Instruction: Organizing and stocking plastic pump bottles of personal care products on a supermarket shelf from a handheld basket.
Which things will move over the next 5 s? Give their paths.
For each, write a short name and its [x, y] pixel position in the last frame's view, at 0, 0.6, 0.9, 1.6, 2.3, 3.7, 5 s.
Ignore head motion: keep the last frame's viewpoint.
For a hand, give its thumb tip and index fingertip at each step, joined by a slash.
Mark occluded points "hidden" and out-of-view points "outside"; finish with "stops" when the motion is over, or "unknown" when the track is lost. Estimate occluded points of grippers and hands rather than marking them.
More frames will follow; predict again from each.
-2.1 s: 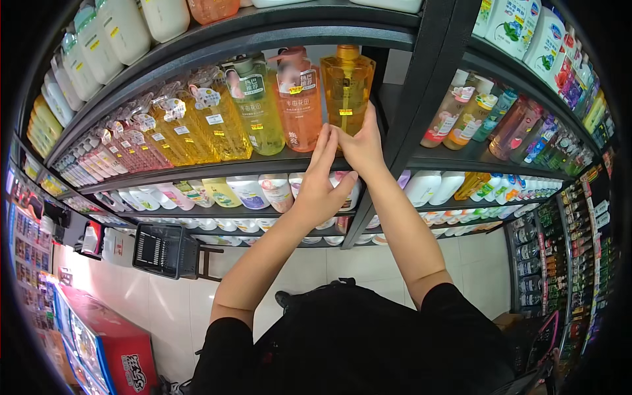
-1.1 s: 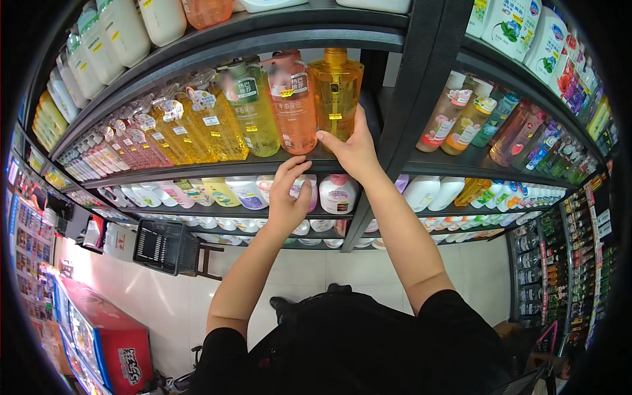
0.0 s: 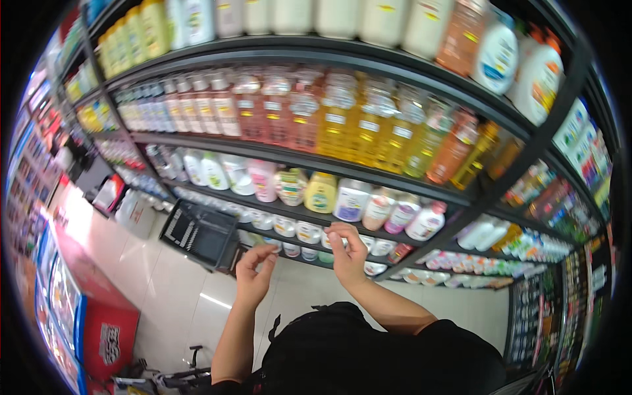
green L'Oreal pump bottle: hidden [128, 116] [128, 116] [128, 116] [134, 114] [120, 156] [186, 221]
green L'Oreal pump bottle: hidden [135, 115] [135, 115] [135, 115] [144, 114] [124, 157] [200, 233]
left hand: [272, 258]/[274, 250] [193, 286]/[192, 280] [162, 238]/[162, 234] [119, 138]/[119, 130] [128, 98]/[134, 89] [117, 141]/[123, 137] [187, 223]/[188, 216]
right hand: [330, 236]/[329, 235] [198, 235]/[198, 239] [185, 191]/[184, 193] [140, 141]/[141, 135] [136, 99]/[141, 84] [119, 151]/[124, 128] [197, 234]/[205, 228]

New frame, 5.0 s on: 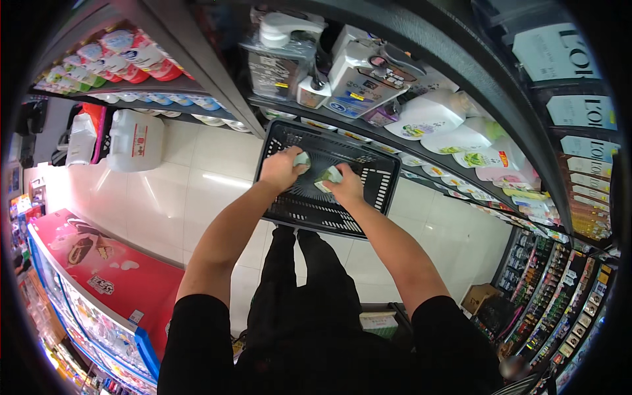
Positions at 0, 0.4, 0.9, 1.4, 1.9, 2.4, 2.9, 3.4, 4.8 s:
green L'Oreal pump bottle: [299, 163] [294, 150] [291, 150] stops
green L'Oreal pump bottle: [329, 180] [309, 157] [307, 148] [305, 154] stops
green L'Oreal pump bottle: hidden hidden hidden hidden hidden hidden [491, 296] [445, 310] [323, 359]
left hand: [305, 168]/[301, 153] [291, 154]/[292, 144] [291, 150]/[293, 143] [281, 170]/[280, 159] unknown
right hand: [324, 182]/[336, 169] [311, 162]/[316, 152] [309, 154]/[311, 138] [328, 183]/[335, 162] unknown

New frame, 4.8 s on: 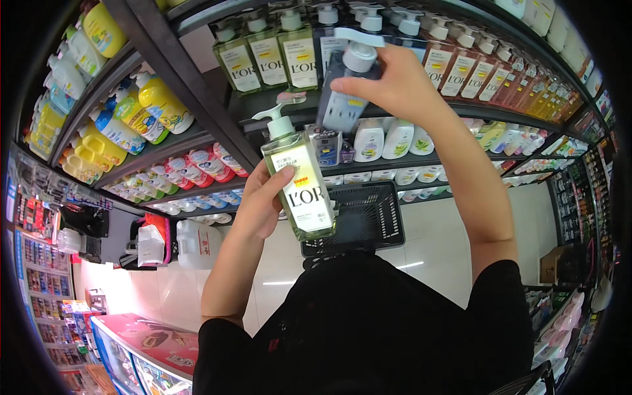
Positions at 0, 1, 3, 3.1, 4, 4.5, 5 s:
green L'Oreal pump bottle: [298, 184] [334, 216] [343, 208] stops
blue L'Oreal pump bottle: [347, 91] [362, 229] [362, 209] [361, 208] stops
blue L'Oreal pump bottle: [369, 28] [369, 28] [369, 28] [369, 28] [369, 28] [380, 60] [378, 61]
blue L'Oreal pump bottle: [407, 38] [407, 38] [407, 38] [407, 38] [407, 38] [413, 63] [405, 64]
left hand: [290, 166]/[292, 155] [342, 203]/[331, 192] [347, 206]/[348, 203] [347, 205]/[348, 203] [367, 88]/[353, 62] [373, 22]/[337, 4] [370, 25]/[343, 12]
right hand: [340, 88]/[349, 62] [359, 227]/[355, 209] [363, 209]/[361, 197] [363, 209]/[360, 197] [414, 139]/[415, 124] [410, 27]/[411, 3] [396, 36]/[400, 6]

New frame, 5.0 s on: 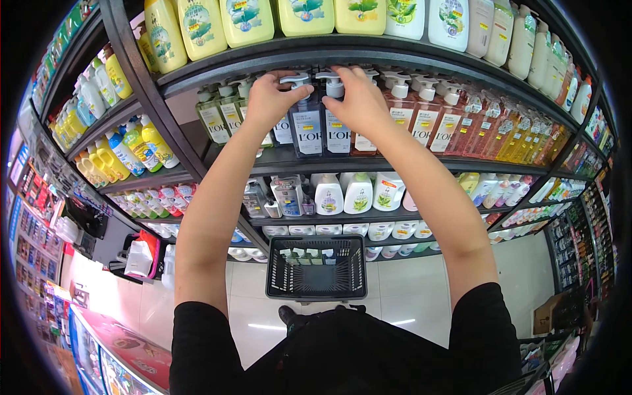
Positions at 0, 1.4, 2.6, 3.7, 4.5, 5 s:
blue L'Oreal pump bottle: [306, 123] [302, 215] [321, 279] [293, 271] hidden hidden
blue L'Oreal pump bottle: [337, 123] [338, 217] [352, 263] [345, 257] [336, 255] [336, 255]
left hand: [309, 90]/[294, 78] [313, 165]/[316, 169] [322, 276]/[318, 267] [293, 269]/[294, 262] [296, 260]/[296, 257] [232, 157]/[226, 142]
right hand: [330, 98]/[336, 69] [320, 168]/[343, 181] [352, 266]/[357, 258] [346, 256]/[348, 252] [329, 262]/[331, 255] [273, 146]/[274, 128]

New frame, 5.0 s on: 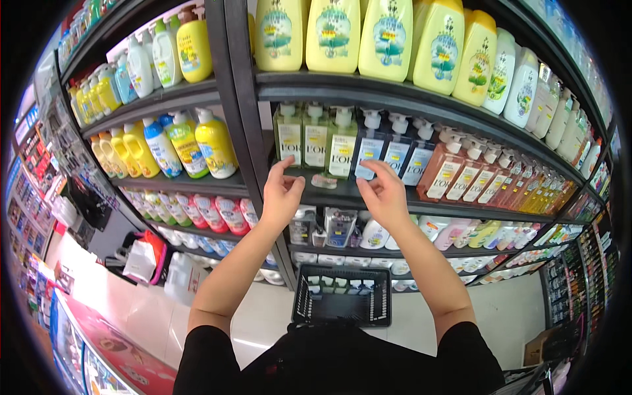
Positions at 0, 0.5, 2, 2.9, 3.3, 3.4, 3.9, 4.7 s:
green L'Oreal pump bottle: [315, 139] [315, 139] [319, 156] [371, 257] [364, 260] [364, 263] [337, 294] [334, 299]
green L'Oreal pump bottle: [342, 147] [340, 151] [351, 170] [400, 254] [393, 253] [393, 256] [366, 295] [349, 304]
left hand: [303, 184]/[295, 165] [314, 138]/[301, 114] [322, 145]/[311, 130] [385, 203]/[381, 209] [374, 207]/[372, 215] [376, 212]/[371, 218] [339, 269]/[338, 269] [331, 307]/[335, 299]
right hand: [360, 184]/[363, 166] [339, 129]/[348, 109] [347, 176]/[354, 148] [404, 220]/[397, 226] [395, 217]/[387, 228] [392, 222]/[386, 232] [364, 295]/[367, 281] [349, 309]/[351, 296]

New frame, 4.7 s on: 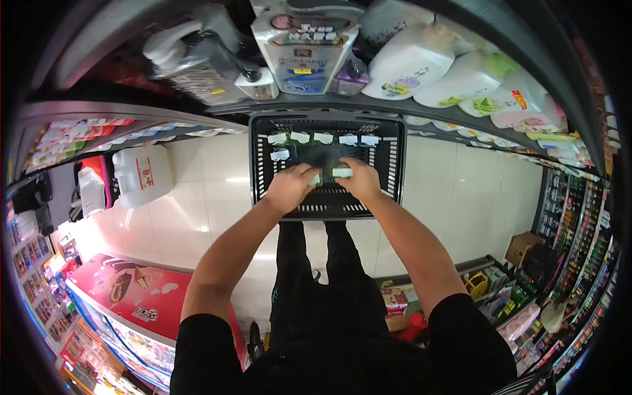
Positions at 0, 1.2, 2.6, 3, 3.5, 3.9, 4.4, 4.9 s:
green L'Oreal pump bottle: [313, 177] [302, 160] stops
green L'Oreal pump bottle: [338, 173] [323, 159] stops
blue L'Oreal pump bottle: hidden hidden hidden hidden [419, 315] [394, 287] [338, 262] [283, 198]
blue L'Oreal pump bottle: hidden hidden hidden hidden [464, 294] [437, 282] [380, 260] [354, 190]
left hand: [310, 187]/[315, 175] [312, 200]/[316, 185] unknown
right hand: [337, 181]/[341, 160] [335, 200]/[330, 183] unknown

